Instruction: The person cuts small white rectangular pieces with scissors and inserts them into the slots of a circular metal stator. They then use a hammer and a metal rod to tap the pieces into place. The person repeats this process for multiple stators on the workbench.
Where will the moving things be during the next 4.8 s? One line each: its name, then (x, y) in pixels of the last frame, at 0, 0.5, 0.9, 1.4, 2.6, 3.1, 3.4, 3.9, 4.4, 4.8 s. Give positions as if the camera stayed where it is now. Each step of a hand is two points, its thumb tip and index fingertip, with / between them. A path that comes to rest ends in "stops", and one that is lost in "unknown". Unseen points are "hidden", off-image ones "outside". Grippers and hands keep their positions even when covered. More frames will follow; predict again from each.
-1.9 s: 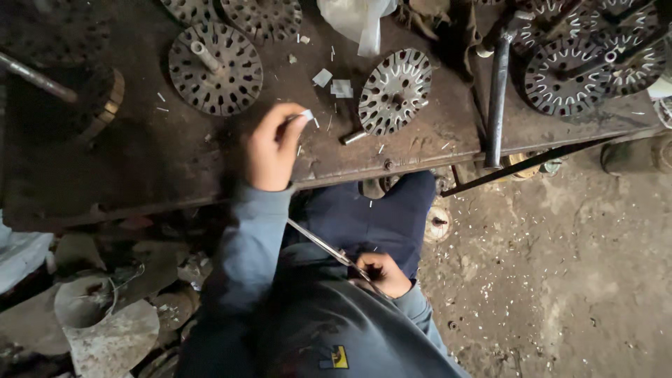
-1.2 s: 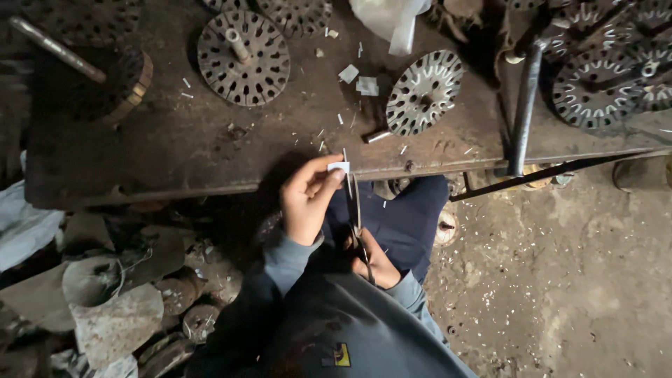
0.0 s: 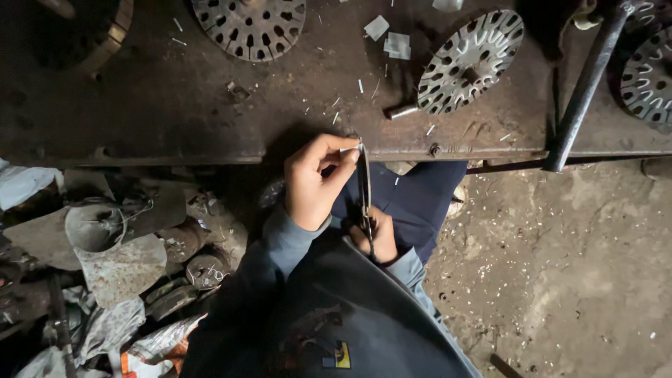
large metal scissors: (365, 208) (365, 208) (366, 210) (362, 207) (390, 244) stops
round slotted metal stator with shaft: (469, 63) (469, 63) (469, 63) (469, 63) (469, 63) (469, 63) (469, 63) (482, 83) (471, 84) (474, 84)
small white rectangular piece: (352, 148) (352, 148) (352, 150) (348, 148) (413, 191) (411, 171) hidden hidden hidden hidden
left hand: (354, 154)/(353, 143) (353, 152)/(352, 143) (353, 154)/(352, 146) (350, 152)/(348, 143) (408, 196)/(404, 196) (405, 171)/(393, 168) (420, 112)/(415, 84) (427, 115)/(427, 77) (443, 100)/(427, 86) (446, 92)/(429, 78)
right hand: (351, 227)/(352, 224) (343, 231)/(355, 231) (345, 228)/(356, 233) (349, 224)/(356, 230) (418, 201)/(422, 193) (415, 186)/(424, 172) (461, 116)/(468, 101) (463, 96)/(468, 62) (457, 87)/(498, 30) (459, 78)/(507, 25)

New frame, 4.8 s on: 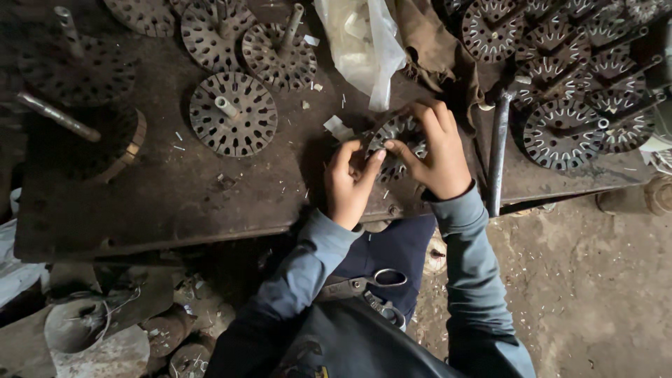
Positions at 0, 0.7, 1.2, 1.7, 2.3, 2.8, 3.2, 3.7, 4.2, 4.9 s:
large metal scissors: (357, 286) (357, 286) (357, 286) (355, 287) (365, 290) (360, 250) (351, 252) (352, 254) (353, 283) (352, 282)
round slotted metal stator with shaft: (401, 146) (414, 138) (401, 136) stops
small white rectangular piece: hidden hidden (341, 127) (319, 150) (215, 207) (321, 215) (331, 220) (335, 222) (340, 228) (369, 253)
left hand: (382, 154)/(368, 146) (374, 188)/(375, 175) (339, 140)/(344, 126) (330, 151)/(326, 147) (217, 214)/(215, 198) (321, 220)/(320, 206) (330, 227)/(329, 214) (339, 227)/(336, 220) (334, 236)/(334, 225) (366, 259)/(361, 261)
right hand: (388, 144)/(410, 106) (416, 127)/(443, 105) (422, 152)/(459, 131) (384, 320)/(381, 291) (400, 308)/(396, 297) (363, 299)/(354, 277) (329, 283)/(347, 262) (340, 268)/(342, 264) (385, 306)/(380, 273) (378, 261)/(377, 256)

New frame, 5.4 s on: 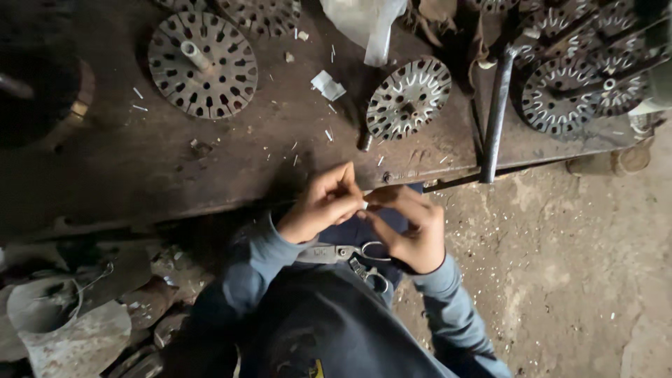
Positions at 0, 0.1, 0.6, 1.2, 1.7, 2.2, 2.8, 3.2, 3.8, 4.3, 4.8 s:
large metal scissors: (343, 252) (343, 252) (343, 252) (343, 252) (343, 252) (343, 252) (339, 254) (369, 261) (347, 216) (330, 219) (330, 217)
small white rectangular piece: (364, 205) (375, 172) hidden hidden hidden hidden hidden hidden hidden hidden hidden
small white rectangular piece: hidden hidden hidden hidden hidden hidden (321, 86) (316, 109) (307, 144) (301, 172) (305, 177)
left hand: (361, 198)/(349, 195) (367, 173)/(362, 167) (377, 118)/(380, 82) (390, 107)/(378, 81) (392, 98)/(382, 85) (358, 93)/(354, 77) (329, 112)/(322, 113) (310, 97)/(318, 76) (301, 189)/(309, 179) (305, 178)/(304, 166) (306, 182)/(303, 175)
right hand: (371, 213)/(374, 200) (390, 186)/(390, 172) (398, 108)/(402, 94) (399, 96)/(423, 57) (401, 89)/(430, 48) (404, 231)/(423, 206) (370, 281)/(352, 251) (384, 298)/(390, 281) (327, 259)/(334, 230) (310, 249)/(330, 234) (322, 233)/(327, 232)

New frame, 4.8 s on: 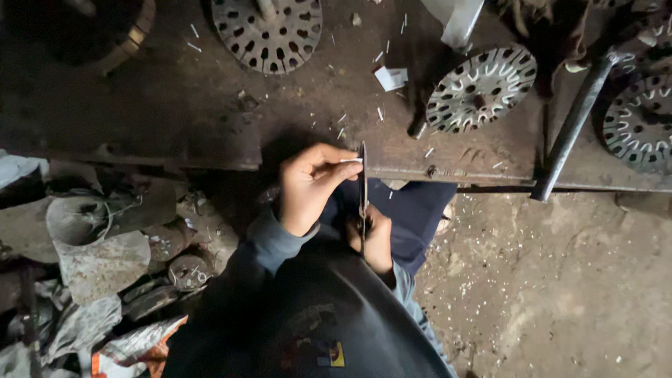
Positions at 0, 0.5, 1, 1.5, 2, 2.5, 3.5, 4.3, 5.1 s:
large metal scissors: (363, 205) (373, 238) (376, 248) (376, 248) (376, 248) (376, 248) (376, 248) (364, 246) (367, 242)
small white rectangular piece: (352, 161) (331, 153) (413, 206) (411, 201) (427, 167) hidden hidden hidden hidden
small white rectangular piece: (385, 79) (385, 79) (385, 79) (385, 79) (385, 79) (385, 79) (385, 79) (385, 79) (319, 123)
left hand: (352, 167)/(350, 158) (324, 162)/(321, 148) (402, 211)/(405, 201) (406, 207)/(393, 207) (420, 162)/(416, 155) (433, 100)/(439, 70) (450, 95)/(442, 72) (385, 61)/(393, 49) (326, 137)/(331, 118)
right hand: (351, 220)/(356, 219) (386, 250)/(392, 225) (420, 219)/(421, 212) (416, 211)/(415, 206) (440, 186)/(439, 172) (450, 111)/(455, 95) (472, 91)/(505, 48) (393, 263)/(389, 243) (388, 272)/(395, 263)

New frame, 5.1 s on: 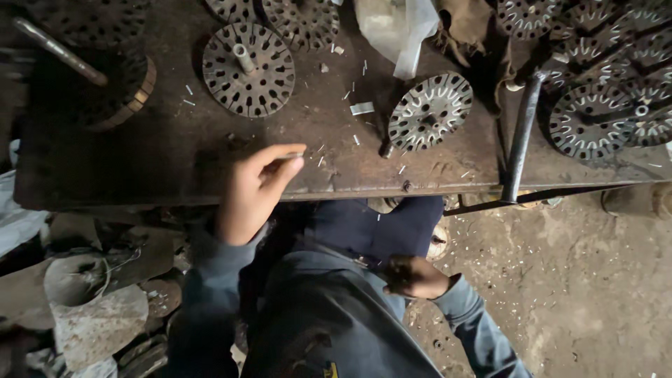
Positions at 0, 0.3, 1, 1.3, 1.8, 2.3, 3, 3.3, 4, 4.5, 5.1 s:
large metal scissors: (359, 262) (375, 252) (358, 227) (357, 225) (356, 224) (365, 249) (361, 263) stops
small white rectangular piece: (293, 155) (299, 176) (346, 187) (351, 184) (346, 187) (322, 185) (401, 221) (395, 219) hidden hidden hidden
left hand: (300, 166)/(303, 150) (299, 182)/(299, 163) (343, 199)/(342, 186) (346, 192)/(344, 181) (342, 193)/(342, 182) (315, 192)/(308, 183) (391, 228)/(396, 221) (388, 227)/(387, 227) (383, 150)/(371, 124) (398, 122)/(400, 94) (395, 131)/(398, 102)
right hand: (386, 291)/(392, 281) (376, 294)/(370, 278) (343, 243)/(353, 238) (344, 239)/(351, 240) (333, 242)/(355, 234) (355, 268)/(371, 259) (404, 233)/(404, 226) (400, 227)/(397, 222) (417, 171)/(421, 163) (424, 125)/(427, 113) (427, 120)/(426, 104)

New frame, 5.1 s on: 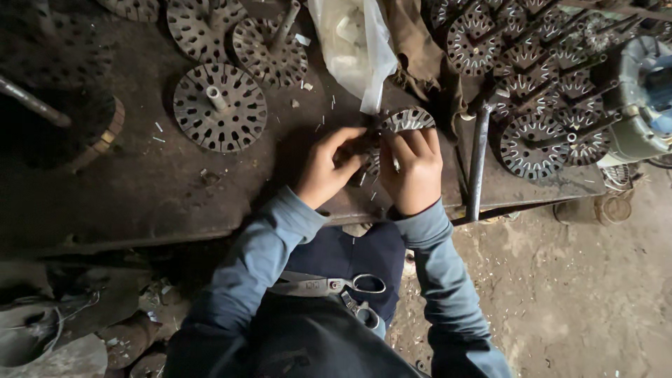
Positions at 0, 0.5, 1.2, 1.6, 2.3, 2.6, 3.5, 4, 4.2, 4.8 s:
large metal scissors: (334, 285) (334, 285) (334, 285) (334, 285) (338, 293) (353, 283) (326, 266) stops
small white rectangular piece: hidden hidden hidden (332, 148) (296, 199) (274, 228) (299, 219) stops
small white rectangular piece: hidden hidden hidden (336, 145) (305, 182) (294, 182) stops
left hand: (361, 158)/(362, 132) (376, 156)/(355, 143) (373, 146)/(353, 140) (325, 155)/(329, 137) (294, 239)/(286, 198) (271, 235)/(266, 232) (300, 220)/(302, 211) stops
right hand: (389, 148)/(387, 135) (387, 142)/(402, 110) (383, 137)/(396, 108) (382, 291)/(380, 265) (369, 317)/(367, 305) (344, 318)/(355, 313) (305, 297)/(319, 277) (309, 280)/(315, 279) (307, 289)/(319, 284) (317, 283)/(320, 282)

